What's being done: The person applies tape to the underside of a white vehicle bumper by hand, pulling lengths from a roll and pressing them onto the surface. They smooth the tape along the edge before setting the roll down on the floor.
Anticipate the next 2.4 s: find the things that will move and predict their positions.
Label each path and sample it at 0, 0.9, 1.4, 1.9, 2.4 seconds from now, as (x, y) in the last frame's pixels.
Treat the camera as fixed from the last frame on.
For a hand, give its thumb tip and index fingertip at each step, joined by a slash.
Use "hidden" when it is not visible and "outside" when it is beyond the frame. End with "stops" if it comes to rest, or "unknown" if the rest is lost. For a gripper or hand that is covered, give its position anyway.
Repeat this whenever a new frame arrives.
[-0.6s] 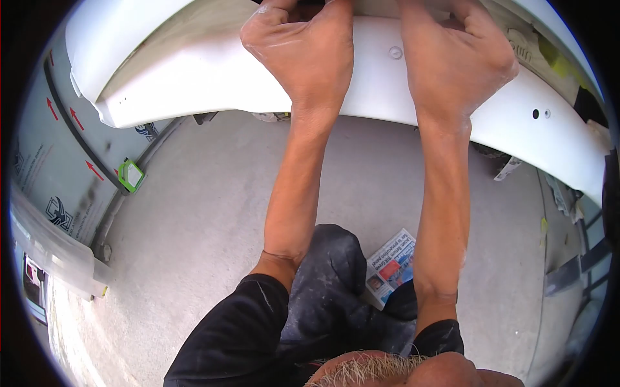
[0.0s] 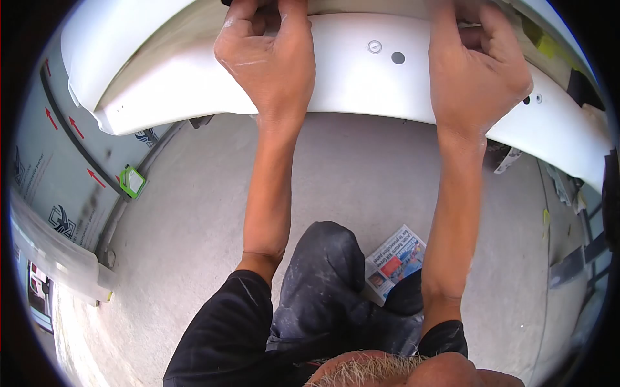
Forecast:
flat black spreader: (229, 3) (267, 4) outside hidden hidden
left hand: outside (384, 7)/outside outside (401, 157)/(395, 155) (394, 217)/(398, 232)
right hand: outside outside (449, 171)/(453, 156) (446, 265)/(447, 264) (415, 314)/(420, 309)

